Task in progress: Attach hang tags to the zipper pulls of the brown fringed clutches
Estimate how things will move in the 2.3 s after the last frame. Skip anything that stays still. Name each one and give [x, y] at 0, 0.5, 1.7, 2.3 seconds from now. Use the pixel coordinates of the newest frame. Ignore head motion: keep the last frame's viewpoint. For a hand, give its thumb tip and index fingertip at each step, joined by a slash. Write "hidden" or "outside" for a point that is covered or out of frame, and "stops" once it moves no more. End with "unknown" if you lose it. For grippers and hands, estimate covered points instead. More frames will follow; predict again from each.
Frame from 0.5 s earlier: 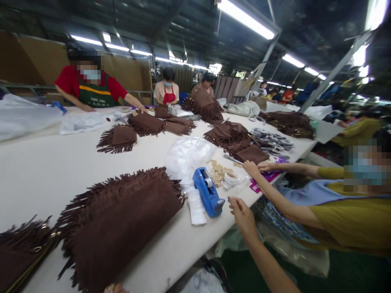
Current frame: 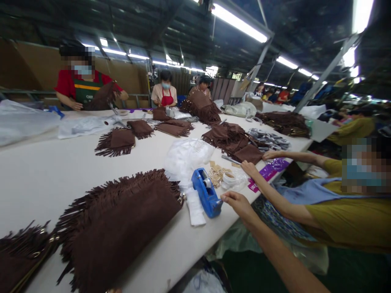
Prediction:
right hand: [221, 197]/[222, 201] [219, 219]/[224, 225] outside outside/[97, 292]

